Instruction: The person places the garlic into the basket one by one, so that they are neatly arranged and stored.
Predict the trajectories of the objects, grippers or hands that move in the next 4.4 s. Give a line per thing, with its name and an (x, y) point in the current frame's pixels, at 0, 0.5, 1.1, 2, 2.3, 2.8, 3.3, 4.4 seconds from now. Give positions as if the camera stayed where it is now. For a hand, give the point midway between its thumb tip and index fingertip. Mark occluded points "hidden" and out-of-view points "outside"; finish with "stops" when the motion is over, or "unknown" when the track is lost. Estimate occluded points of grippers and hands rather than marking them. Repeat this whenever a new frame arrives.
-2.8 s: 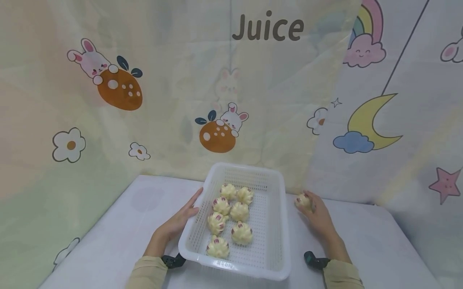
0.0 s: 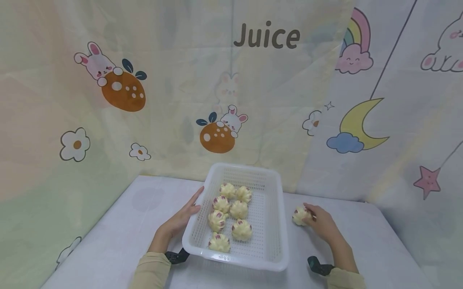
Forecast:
pale yellow garlic bulb with purple marks: (301, 216) (301, 215) (300, 215) (299, 203) (294, 201) (285, 203) (280, 206) (266, 218)
right hand: (307, 214) (307, 216) (306, 217) (304, 204) (300, 203) (291, 205) (285, 209) (270, 222)

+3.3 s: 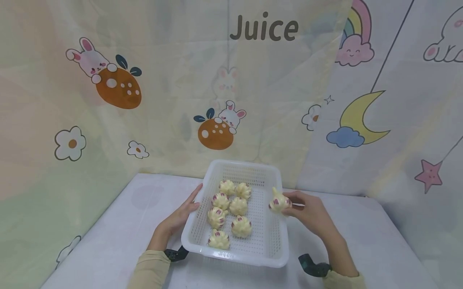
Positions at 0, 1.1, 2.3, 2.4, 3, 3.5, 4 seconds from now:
pale yellow garlic bulb with purple marks: (279, 203) (265, 215) (257, 234) (256, 236) (251, 239) (249, 241) (245, 242)
right hand: (285, 205) (270, 219) (260, 236) (259, 237) (253, 240) (251, 242) (248, 245)

